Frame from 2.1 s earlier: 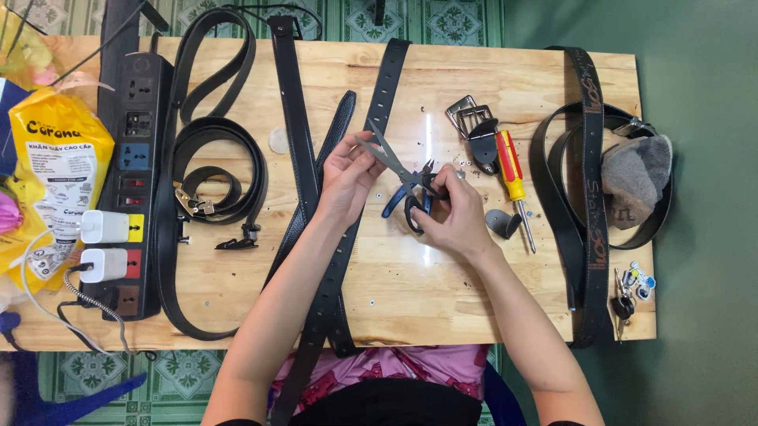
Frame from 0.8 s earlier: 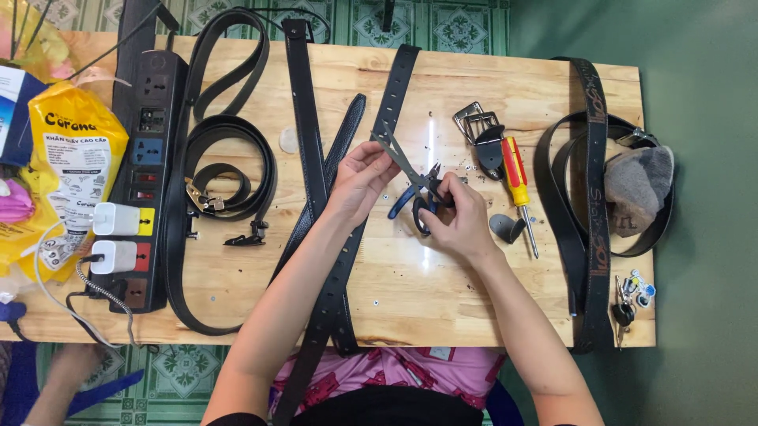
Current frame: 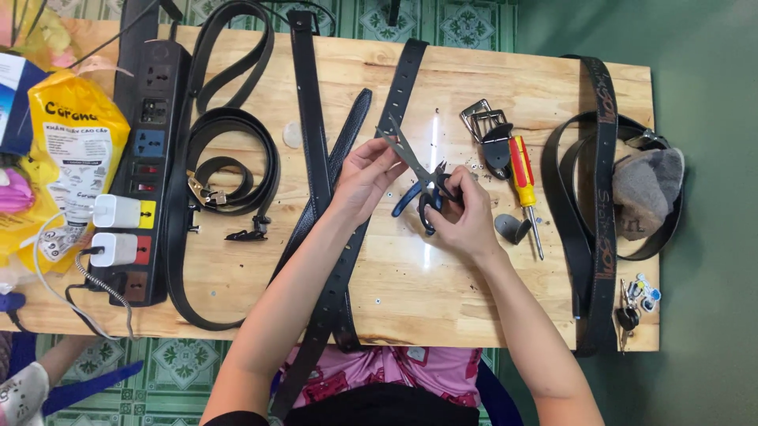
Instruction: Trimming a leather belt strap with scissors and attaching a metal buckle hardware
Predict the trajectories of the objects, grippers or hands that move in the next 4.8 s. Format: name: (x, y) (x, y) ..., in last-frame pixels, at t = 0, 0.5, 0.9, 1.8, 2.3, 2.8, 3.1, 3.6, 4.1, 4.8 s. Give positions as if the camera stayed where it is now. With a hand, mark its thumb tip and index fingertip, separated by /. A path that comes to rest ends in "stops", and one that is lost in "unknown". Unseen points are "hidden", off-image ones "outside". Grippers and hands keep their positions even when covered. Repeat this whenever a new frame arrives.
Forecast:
black-handled scissors: (425, 179) (425, 180) (425, 173) (459, 161) (438, 171) (431, 164) (437, 169) (460, 172) (468, 181) (476, 176)
black perforated belt strap: (352, 248) (352, 248) (352, 248) (352, 248) (352, 248) (352, 248) (352, 248) (355, 228) (355, 232) (367, 233)
left hand: (395, 149)/(396, 138) (386, 143)/(392, 133) (386, 144)/(394, 141) (421, 178)/(414, 163) (68, 310)/(78, 306) unknown
right hand: (425, 207)/(451, 197) (428, 203)/(455, 195) (428, 199)/(456, 192) (446, 180)/(469, 179) (443, 183)/(462, 178) (441, 186)/(461, 182) (445, 186)/(464, 183) (449, 182)/(458, 189) (451, 187)/(477, 204) (456, 185)/(476, 189)

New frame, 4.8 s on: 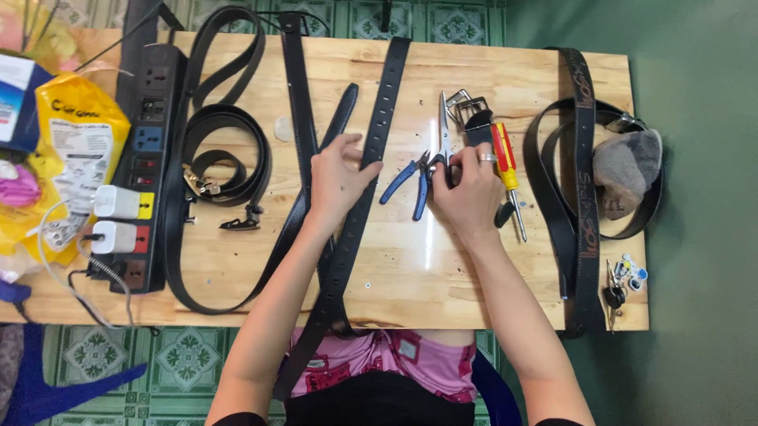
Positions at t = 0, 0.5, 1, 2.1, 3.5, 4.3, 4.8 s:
black-handled scissors: (444, 144) (437, 108) stops
black perforated belt strap: (356, 219) (362, 215) (367, 207) (392, 213) (342, 242) (337, 258) (334, 260)
small folded black leather piece: (505, 214) (505, 214) (505, 214) (505, 214) (505, 214) (502, 211) (481, 193)
left hand: (378, 167)/(362, 142) (393, 166)/(388, 133) (397, 168)/(397, 132) (384, 171)/(399, 140) (375, 148)/(376, 122) (386, 150)/(382, 143) (381, 150)/(378, 146)
right hand: (437, 166)/(456, 168) (397, 179)/(396, 154) (397, 179)/(400, 144) (396, 197)/(396, 179) (425, 172)/(418, 171) (485, 194)/(507, 179) (489, 191)/(488, 185)

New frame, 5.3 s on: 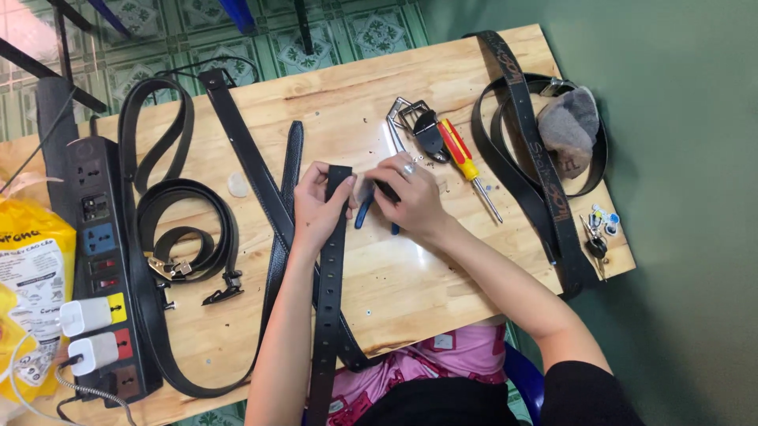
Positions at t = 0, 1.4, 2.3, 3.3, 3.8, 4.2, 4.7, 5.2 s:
metal buckle with rounded black leather tab: (425, 129) (427, 119) (377, 146) (368, 158) (366, 160) (363, 163) (360, 161) (356, 160)
small folded black leather piece: (381, 187) (493, 201) stops
left hand: (352, 178)/(346, 174) (348, 181)/(343, 183) (358, 183)/(355, 179) (371, 187)/(361, 169) (360, 179)/(362, 177) (365, 184)/(365, 188) (363, 182)/(361, 185) (359, 182)/(360, 186)
right hand: (373, 179)/(367, 176) (432, 109)/(427, 101) (381, 143)/(386, 139) (379, 148)/(384, 148) (377, 151)/(383, 141) (374, 155)/(379, 138) (390, 146)/(390, 140) (445, 117)/(438, 122)

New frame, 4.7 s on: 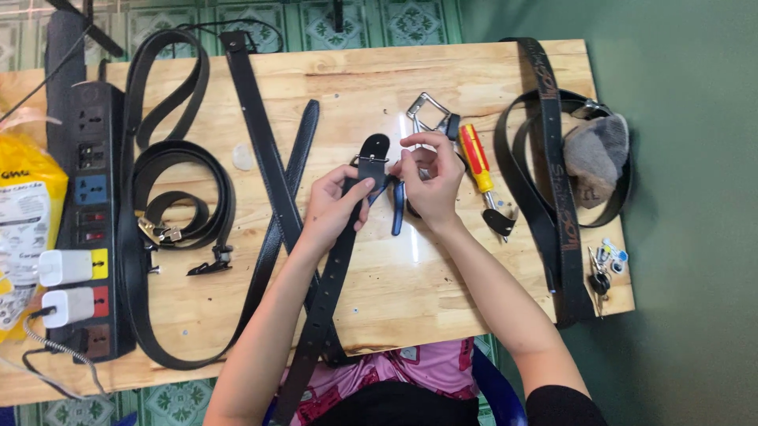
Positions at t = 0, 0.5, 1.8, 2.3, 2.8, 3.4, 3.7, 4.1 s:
right hand: (406, 148)/(407, 142) (468, 127)/(461, 131) (377, 176)/(374, 172) (378, 182)/(380, 171) (383, 182)/(394, 159) (384, 186)/(387, 160) (383, 185)/(390, 155) (385, 183)/(393, 150)

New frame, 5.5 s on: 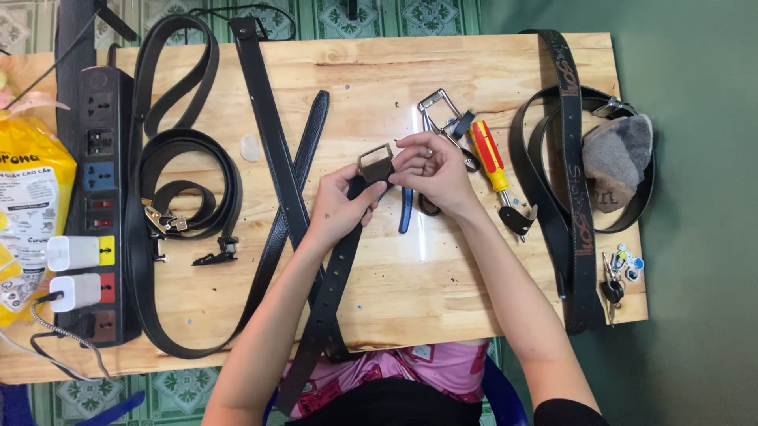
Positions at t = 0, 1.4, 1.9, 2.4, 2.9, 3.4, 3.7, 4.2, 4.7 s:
metal buckle with rounded black leather tab: (377, 163) (379, 159) (383, 161) (384, 162) (381, 156) (381, 155) (384, 158) (394, 141) (398, 141)
left hand: (385, 183)/(382, 182) (383, 181)/(381, 179) (382, 183)/(380, 182) (377, 181)/(377, 179) (373, 177)/(378, 171) (375, 177)/(378, 173) (378, 180)/(380, 174) (372, 191)/(380, 156) (379, 185)/(376, 169)
right hand: (393, 181)/(398, 143) (395, 177)/(402, 144) (398, 178)/(399, 145) (394, 178)/(396, 147) (393, 173)/(400, 145) (399, 168)/(407, 125) (398, 173)/(404, 125) (403, 164)/(413, 119) (397, 164)/(425, 118)

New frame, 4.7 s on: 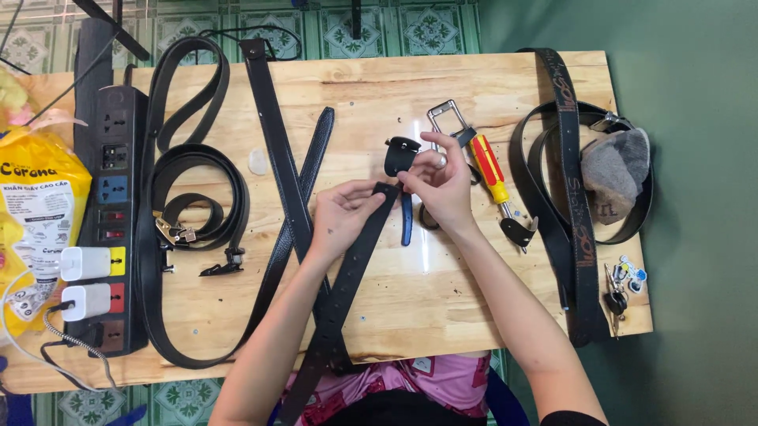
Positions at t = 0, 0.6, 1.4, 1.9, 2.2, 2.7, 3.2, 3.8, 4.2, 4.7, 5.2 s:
metal buckle with rounded black leather tab: (400, 154) (383, 163) (383, 159) (385, 171) (395, 173) (399, 167) (377, 151) (379, 169) (380, 163) stops
left hand: (381, 197)/(378, 181) (382, 188)/(374, 169) (382, 185)/(368, 165) (388, 189)/(377, 166) (385, 189)/(380, 165) (391, 194)/(388, 183) (376, 185)/(374, 182) (381, 190)/(379, 188) stops
right hand: (399, 176)/(426, 132) (392, 184)/(406, 150) (392, 186)/(400, 146) (388, 189)/(393, 151) (387, 189)/(391, 155) (392, 183)/(401, 162) (397, 178)/(405, 139) (388, 179)/(389, 160) (384, 188)/(378, 179) (384, 186)/(386, 162) (384, 189)/(384, 175)

